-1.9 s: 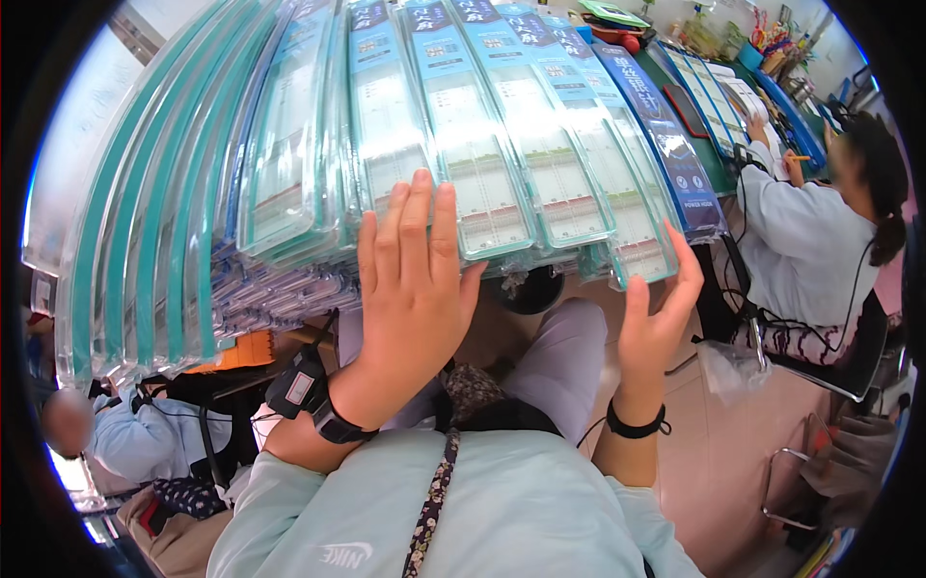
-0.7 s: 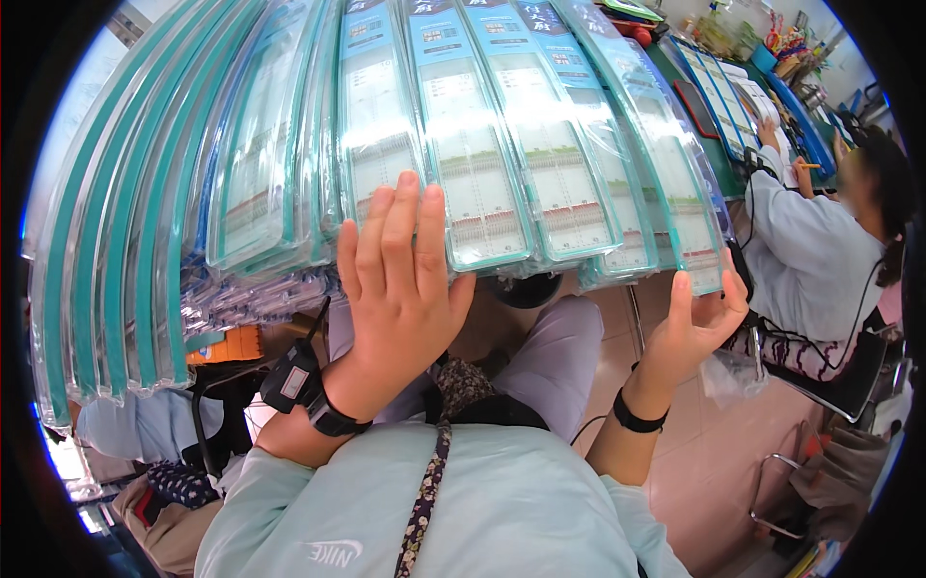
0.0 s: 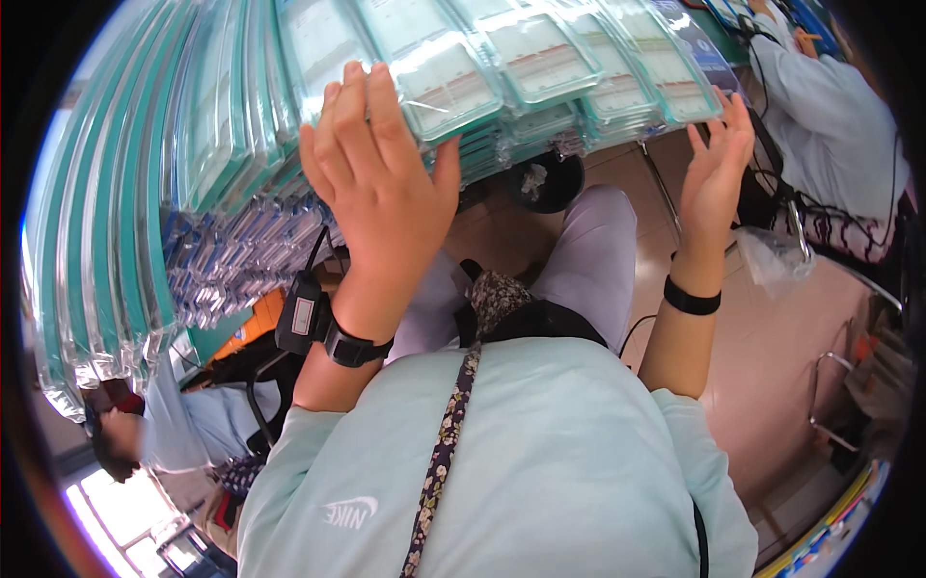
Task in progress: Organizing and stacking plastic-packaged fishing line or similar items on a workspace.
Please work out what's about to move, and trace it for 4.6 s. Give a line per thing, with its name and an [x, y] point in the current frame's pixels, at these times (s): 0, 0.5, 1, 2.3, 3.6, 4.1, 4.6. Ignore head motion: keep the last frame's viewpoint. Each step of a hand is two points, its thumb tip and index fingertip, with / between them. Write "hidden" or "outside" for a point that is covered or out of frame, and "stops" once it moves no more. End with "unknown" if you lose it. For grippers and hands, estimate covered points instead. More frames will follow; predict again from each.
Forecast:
teal-edged clear fishing line case: [427, 43] [427, 43] [427, 43] [427, 43] [427, 43] [414, 45] [435, 24]
teal-edged clear fishing line case: [327, 40] [327, 40] [327, 40] [307, 47] [317, 106] [347, 98] [319, 106]
left hand: [446, 140]/[389, 66] [441, 137]/[385, 70] [446, 143]/[389, 66] [438, 186]/[399, 116] [439, 257]/[426, 249] [420, 232]/[398, 202] [484, 306]/[401, 206]
right hand: [748, 132]/[732, 97] [577, 170]/[569, 153] [551, 144]/[543, 127] [551, 158]/[547, 154] [485, 94]/[464, 141] [517, 179]/[481, 170] [544, 137]/[525, 101]

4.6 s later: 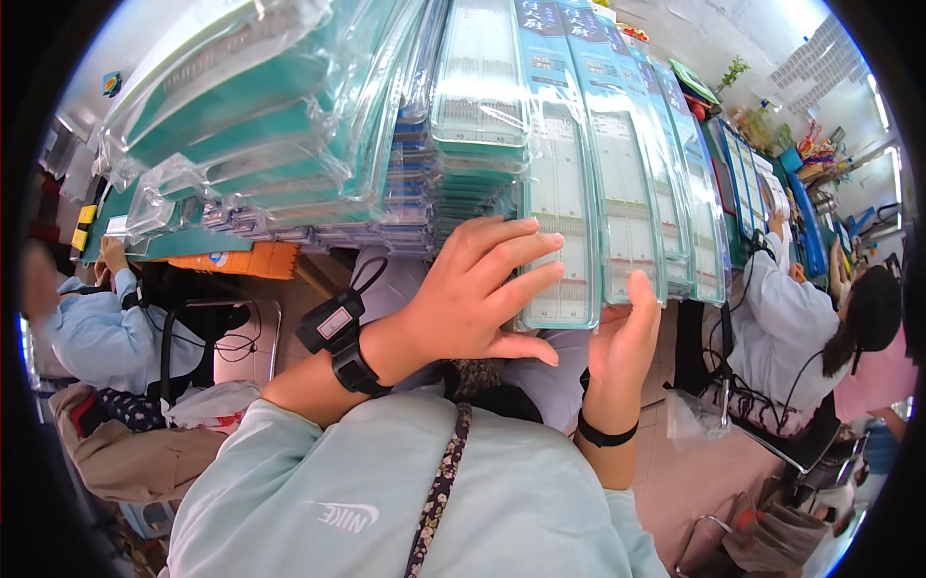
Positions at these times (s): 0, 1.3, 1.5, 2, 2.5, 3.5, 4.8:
teal-edged clear fishing line case: [619, 159] [867, 320] hidden hidden hidden hidden outside
left hand: [556, 363]/[557, 267] [568, 468]/[627, 357] [439, 465]/[425, 478] [212, 361]/[191, 374] [127, 401]/[94, 416] unknown
right hand: [638, 273]/[627, 241] [695, 434]/[697, 299] [734, 470]/[793, 334] [828, 474]/[899, 254] unknown

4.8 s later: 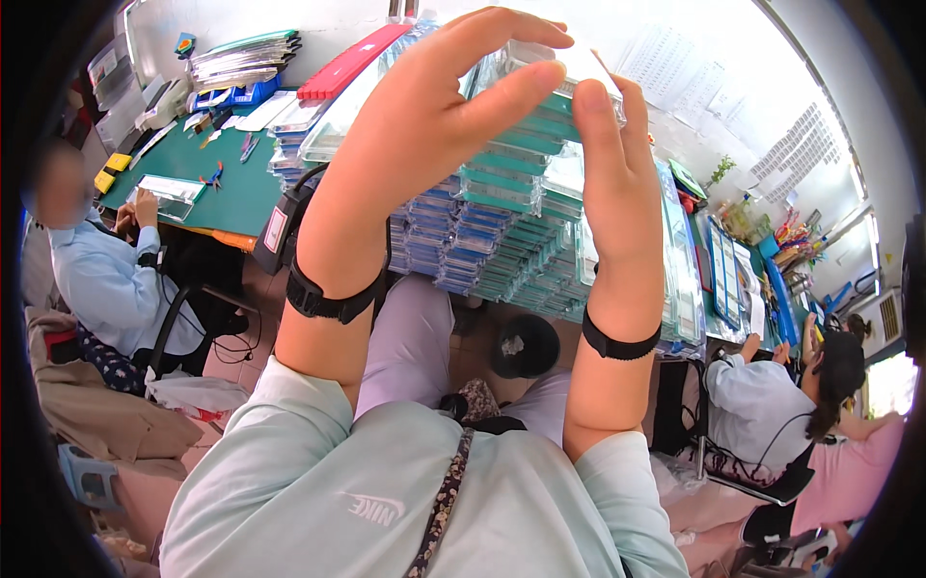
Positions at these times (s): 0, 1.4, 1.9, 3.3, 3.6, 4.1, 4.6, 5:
teal-edged clear fishing line case: [543, 72] [331, 58] stops
teal-edged clear fishing line case: hidden [659, 232] [659, 232] [593, 198] [592, 202] [591, 207] [594, 222] [597, 221]
left hand: [550, 74]/[569, 39] [471, 35]/outside [391, 177]/[399, 105] [567, 288]/[595, 276] [566, 282]/[589, 275] [574, 294]/[592, 285] [576, 314]/[595, 303] [579, 301]/[599, 291]
right hand: [580, 87]/[598, 67] [544, 194]/[633, 130] [601, 255]/[649, 220] [582, 321]/[574, 315] [582, 329]/[577, 325] [680, 341]/[680, 337] [635, 293]/[662, 275] [640, 293]/[664, 277]

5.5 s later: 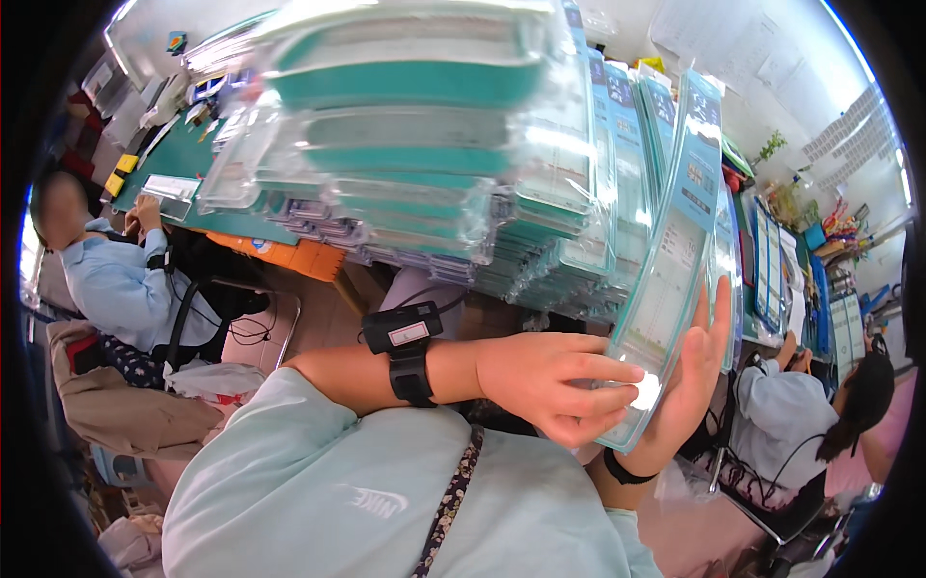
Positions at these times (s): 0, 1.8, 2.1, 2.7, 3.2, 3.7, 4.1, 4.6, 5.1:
teal-edged clear fishing line case: [676, 253] [711, 316] [694, 329] [694, 301] [771, 276] [816, 530] hidden [91, 291] [132, 177]
left hand: [600, 404]/[612, 413] [262, 170]/[252, 153] [229, 187]/[250, 151] [214, 171]/[238, 149] [220, 153]/[227, 133] [315, 568]/[208, 443] outside [121, 494]/[76, 371] [82, 303]/[161, 162]
right hand: [715, 332]/[717, 276] [727, 289]/[743, 234] [722, 280]/[731, 225] [743, 257]/[726, 198] [793, 331]/[792, 261] unknown

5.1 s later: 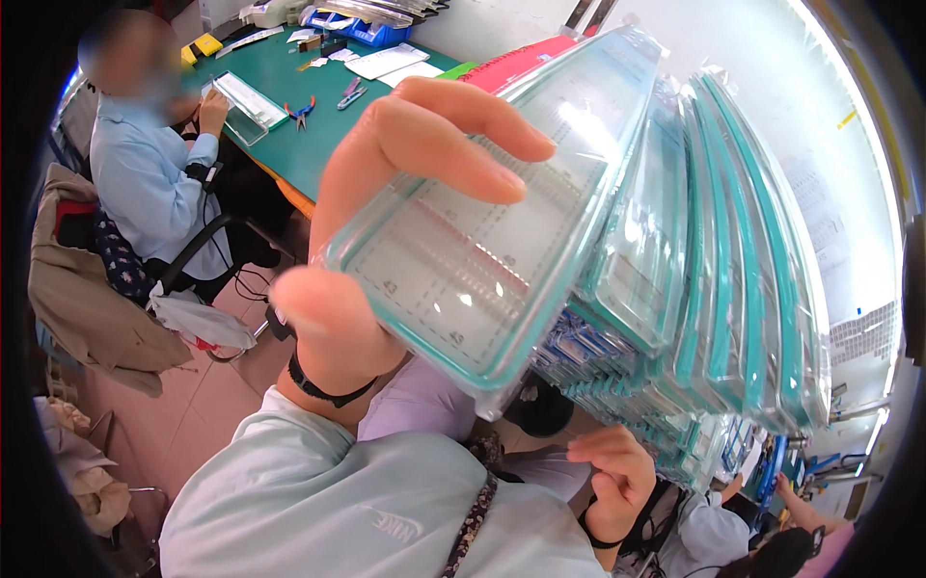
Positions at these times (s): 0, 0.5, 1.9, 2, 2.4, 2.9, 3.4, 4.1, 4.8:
teal-edged clear fishing line case: [521, 202] [544, 177] [657, 237] [625, 241] [614, 241] stops
teal-edged clear fishing line case: [725, 326] [725, 326] [725, 326] [725, 326] [725, 326] [725, 326] [725, 326] [728, 311] [749, 383]
teal-edged clear fishing line case: hidden hidden hidden hidden [692, 329] [692, 329] [692, 329] [692, 329] [702, 346]
left hand: [187, 328]/[475, 163] [285, 386]/[528, 179] [529, 272]/[476, 104] [529, 249]/[468, 100] [474, 214]/[423, 111] [534, 413]/[527, 422] [593, 395]/[622, 406] [634, 371]/[665, 395] [656, 445]/[689, 448]
right hand: [578, 482]/[583, 467] [591, 455]/[594, 444] [626, 444]/[638, 440] [635, 443]/[653, 440] [613, 425]/[647, 420] [625, 401]/[670, 375] [616, 401]/[652, 386] unknown

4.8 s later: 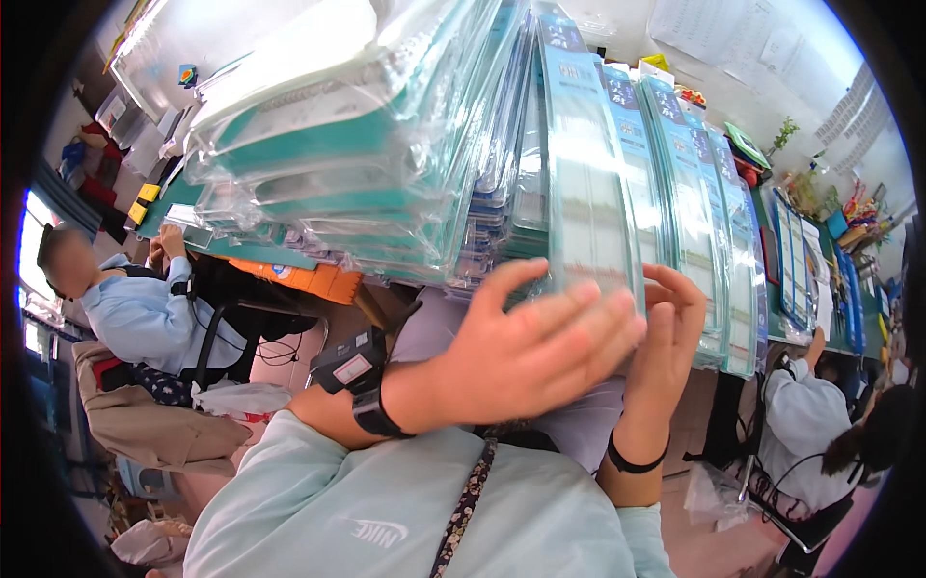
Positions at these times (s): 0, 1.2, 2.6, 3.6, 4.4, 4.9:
teal-edged clear fishing line case: [586, 181] [704, 260] [833, 224] [203, 163] [243, 136] [340, 86]
teal-edged clear fishing line case: [645, 195] [764, 308] [875, 311] [317, 103] [340, 112] [253, 87]
left hand: [582, 338]/[628, 326] [647, 346]/[654, 316] [643, 423]/[659, 335] [145, 145]/[174, 109] [265, 82]/[296, 62] [308, 67]/[331, 51]
right hand: [625, 312]/[656, 263] [670, 434]/[694, 338] [677, 460]/[769, 457] [175, 152]/[227, 40] [127, 197]/[167, 154] [258, 226]/[198, 196]

